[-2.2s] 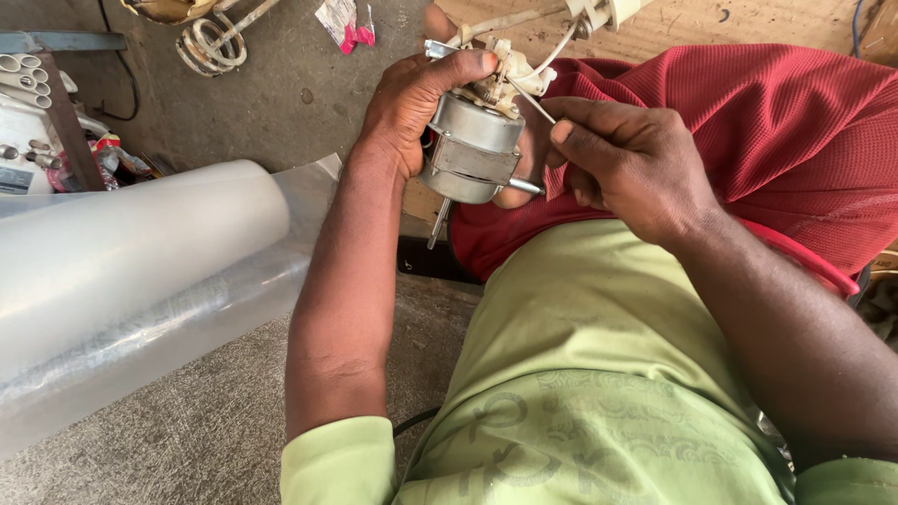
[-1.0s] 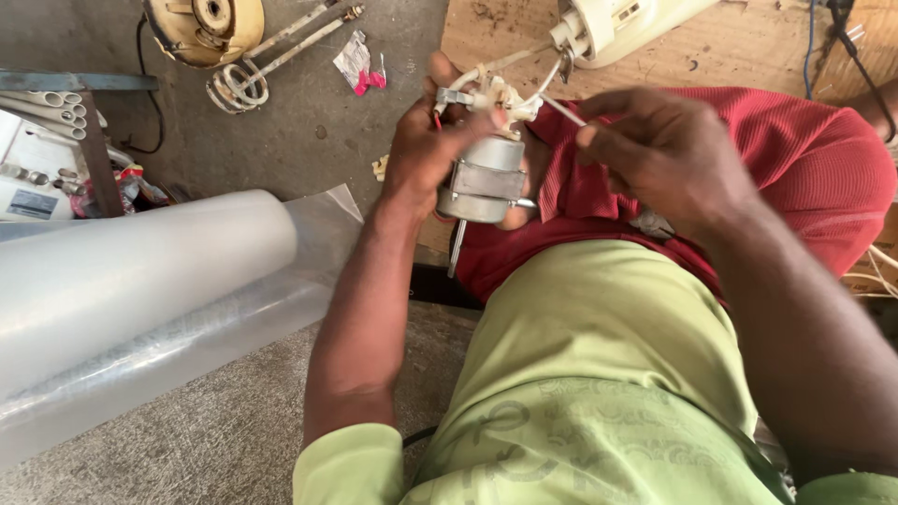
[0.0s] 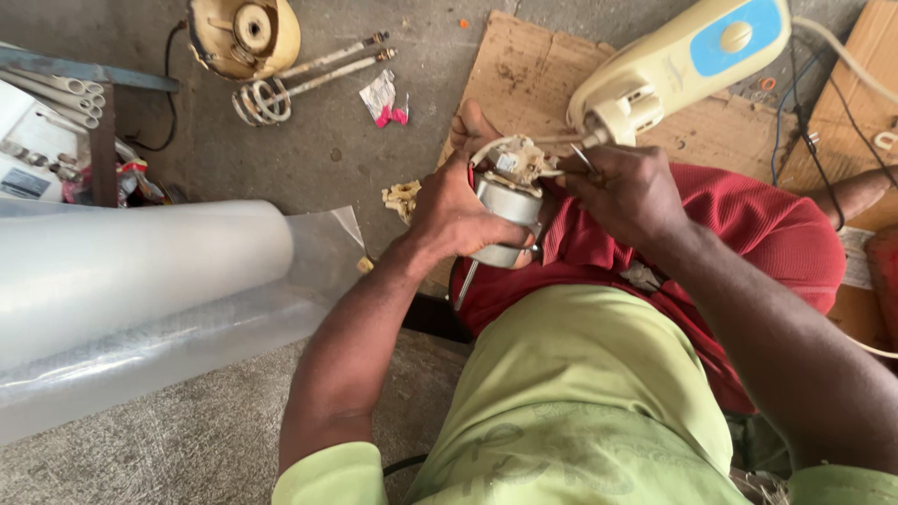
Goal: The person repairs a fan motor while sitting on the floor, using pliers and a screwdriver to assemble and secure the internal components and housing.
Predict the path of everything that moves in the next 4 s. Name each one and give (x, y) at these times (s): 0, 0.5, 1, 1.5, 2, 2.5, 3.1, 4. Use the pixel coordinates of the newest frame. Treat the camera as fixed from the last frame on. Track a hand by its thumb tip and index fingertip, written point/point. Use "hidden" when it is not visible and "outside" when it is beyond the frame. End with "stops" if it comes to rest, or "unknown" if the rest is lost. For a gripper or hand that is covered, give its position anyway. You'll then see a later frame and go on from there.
silver fan motor with plastic gearbox: (507, 208) (508, 181) (518, 184) (536, 200) (547, 197) (519, 171) stops
yellow-handled screwdriver: (589, 167) (650, 180) (584, 198) (597, 196) (618, 170) (606, 222) (594, 209) (583, 192)
left hand: (526, 237)/(502, 149) (497, 207)/(481, 122) (500, 211)/(490, 126) (507, 206)/(514, 141) (517, 216)/(527, 147) (512, 218)/(514, 120) (510, 215)/(514, 120) (511, 199)/(510, 105)
right hand: (564, 182)/(567, 169) (587, 190)/(589, 167) (566, 198)/(565, 180) (580, 217)/(589, 205) (599, 205)/(612, 196) (605, 237)/(605, 214) (598, 223)/(592, 202) (580, 199)/(575, 180)

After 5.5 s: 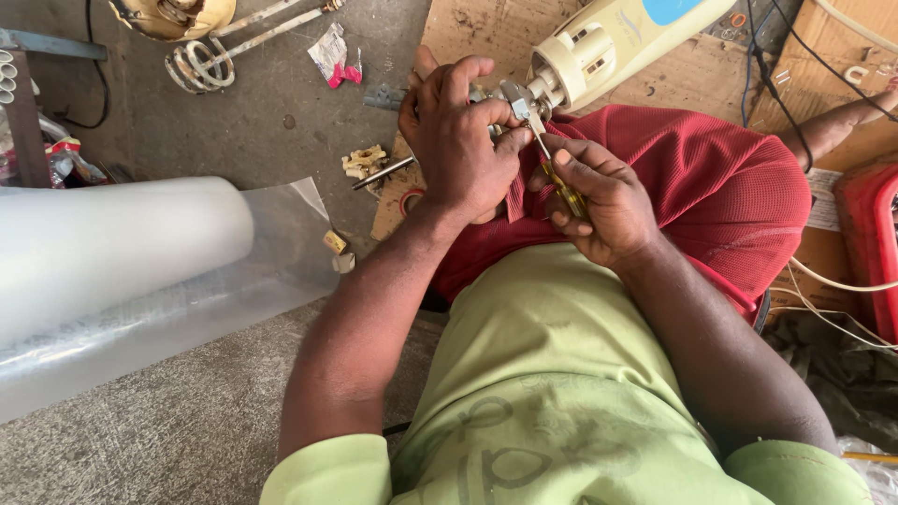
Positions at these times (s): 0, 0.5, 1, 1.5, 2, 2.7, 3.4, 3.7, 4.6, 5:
silver fan motor with plastic gearbox: (498, 115) (495, 112) (494, 118) (518, 125) (519, 123) (503, 131) (478, 128) (488, 139) (516, 131) (511, 127)
yellow-handled screwdriver: (553, 168) (575, 113) (568, 140) (581, 150) (574, 164) (579, 164) (866, 292) hidden hidden hidden
left hand: (529, 136)/(510, 133) (523, 143)/(507, 140) (518, 143)/(514, 139) (515, 114)/(520, 111) (521, 124)/(530, 101) (527, 127)/(530, 113) (515, 122)/(516, 104) (503, 124)/(502, 100) (541, 110)/(534, 78) (533, 114)/(521, 85)
right hand: (567, 155)/(547, 141) (540, 112)/(545, 136) (526, 152)/(531, 135) (534, 159)/(534, 146) (538, 145)/(540, 141) (540, 144)/(546, 133) (849, 295)/(858, 278) (761, 306)/(765, 296) (797, 265)/(800, 269) (809, 280)/(806, 286)

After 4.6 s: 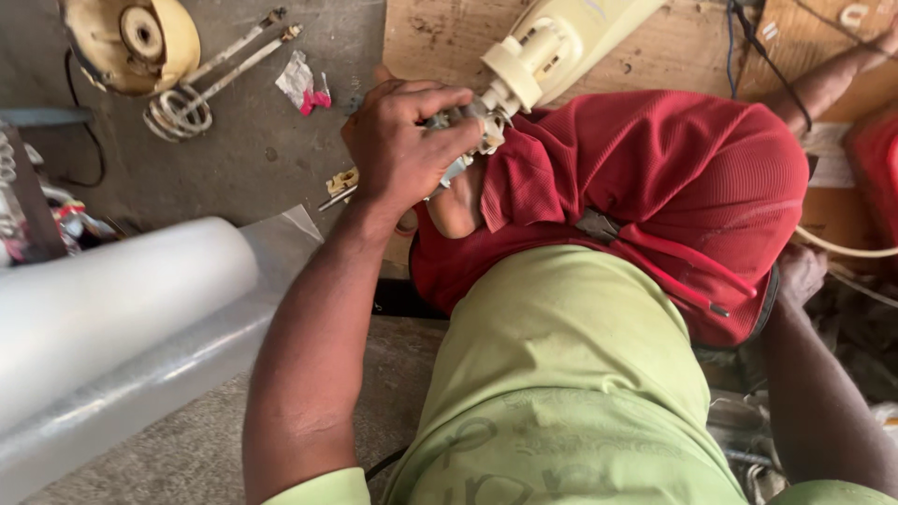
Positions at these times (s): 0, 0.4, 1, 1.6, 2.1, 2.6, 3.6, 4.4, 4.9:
silver fan motor with plastic gearbox: (452, 147) (447, 143) (460, 154) (438, 151) (420, 153) (368, 174) hidden (368, 179) (369, 181)
large red-handled combination pliers: hidden hidden hidden (712, 205) (514, 234) (502, 229) (514, 227) (510, 229) (538, 233)
left hand: (473, 124)/(461, 91) (466, 128)/(451, 99) (468, 125)/(453, 103) (457, 133)/(441, 110) (453, 121)/(437, 103) (458, 114)/(437, 101) unknown
right hand: (774, 232)/(778, 235) (787, 247)/(786, 252) (857, 408)/(826, 366) (691, 331)/(677, 302) (549, 300)/(530, 292) (536, 296)/(521, 285) (540, 280)/(527, 275) (512, 298)/(522, 294) (549, 309)/(549, 300)

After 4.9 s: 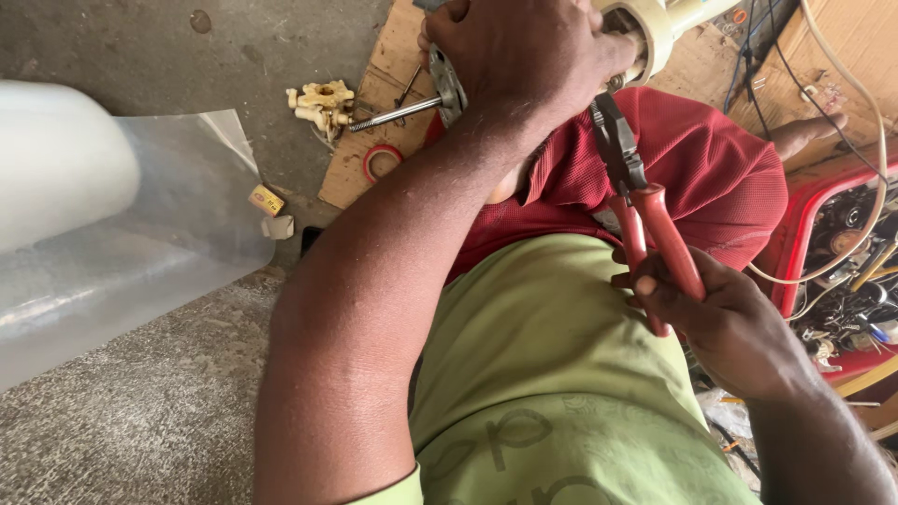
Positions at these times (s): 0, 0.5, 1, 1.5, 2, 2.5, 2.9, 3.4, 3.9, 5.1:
silver fan motor with plastic gearbox: (450, 87) (448, 80) (444, 68) (452, 72) (447, 70) (457, 74) (459, 80) (462, 84) (460, 81) (453, 76)
large red-handled combination pliers: (641, 203) (632, 203) (636, 203) (647, 193) (657, 189) (672, 183) (665, 184) (659, 189) (650, 188) (643, 190)
left hand: (613, 48)/(584, 25) (612, 51)/(582, 37) (598, 61)/(603, 31) (575, 48)/(572, 34) (594, 63)/(589, 66) (599, 59)/(599, 48) (592, 58)/(598, 48) (594, 61)/(601, 40) (605, 61)/(607, 47) (592, 60)/(597, 42)
right hand: (643, 285)/(629, 275) (671, 273)/(630, 254) (673, 274)/(628, 258) (681, 269)/(628, 251) (714, 300)/(658, 249) (723, 291)/(670, 257) (708, 285)/(673, 258) (678, 286)/(657, 271) (656, 278)/(643, 270) (652, 290)/(628, 264)

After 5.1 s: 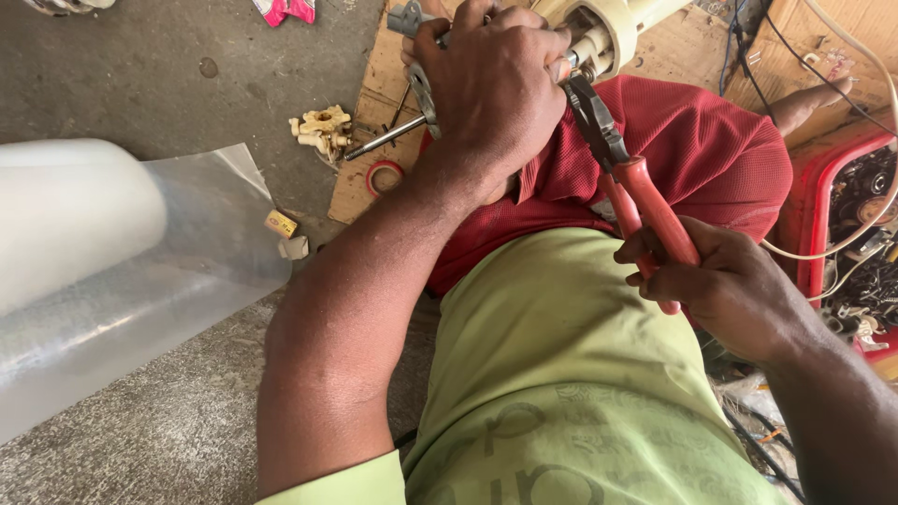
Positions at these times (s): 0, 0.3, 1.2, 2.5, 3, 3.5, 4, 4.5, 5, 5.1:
silver fan motor with plastic gearbox: (428, 98) (427, 100) (428, 100) (509, 89) (510, 92) (507, 107) (490, 116) (490, 113) (453, 116) (430, 112)
large red-handled combination pliers: (629, 182) (621, 182) (612, 187) (768, 307) stops
cream fan base with blue dial panel: (638, 14) (638, 14) (638, 14) (638, 14) outside outside outside outside outside outside
left hand: (559, 62)/(562, 44) (555, 64)/(562, 42) (552, 61)/(560, 44) (502, 142)/(497, 27) (512, 148)/(499, 19) (535, 68)/outside (471, 97)/(335, 71) (464, 15)/(463, 34) (399, 84)/(406, 66) (366, 98)/(372, 70)
right hand: (651, 283)/(626, 257) (634, 284)/(627, 264) (601, 254)/(602, 259) (749, 332)/(770, 327) (626, 104)/outside (619, 70)/outside (616, 48)/outside (618, 37)/outside (617, 31)/outside (618, 31)/outside

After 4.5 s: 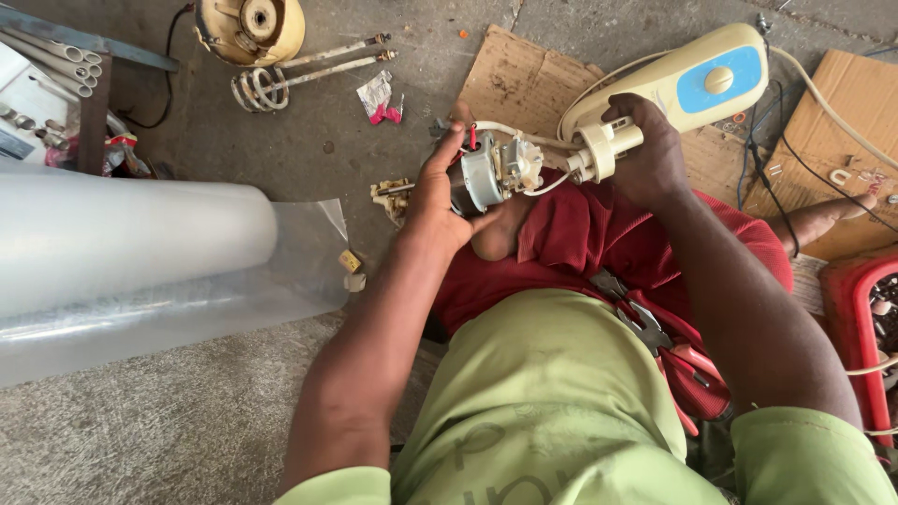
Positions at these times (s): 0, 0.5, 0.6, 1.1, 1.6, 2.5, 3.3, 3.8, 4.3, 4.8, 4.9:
silver fan motor with plastic gearbox: (477, 182) (443, 177) (418, 167) (263, 156) (188, 111) (321, 131) (355, 94) (366, 158) (363, 167) (376, 167) (382, 164)
cream fan base with blue dial panel: (669, 93) (643, 89) (640, 68) (624, 142) (634, 232) (554, 231) (592, 211) (580, 219) (588, 251) (570, 228) (575, 241)
left hand: (454, 121)/(471, 134) (406, 152)/(422, 146) (376, 152)/(392, 142) (44, 245)/(150, 86) (2, 210)/(25, 43) (161, 49)/(206, 22) (217, 84)/(286, 31) (227, 105)/(282, 76) (193, 114)/(270, 78) (184, 101)/(304, 61) (188, 97)/(322, 54)
right hand: (590, 149)/(610, 113) (572, 142)/(589, 108) (558, 139)/(581, 97) (590, 196)/(636, 76) (597, 304)/(600, 198) (527, 274)/(508, 239) (459, 298)/(441, 253) (566, 193)/(561, 170) (532, 228)/(519, 183) (532, 339)/(532, 196) (535, 328)/(532, 211)

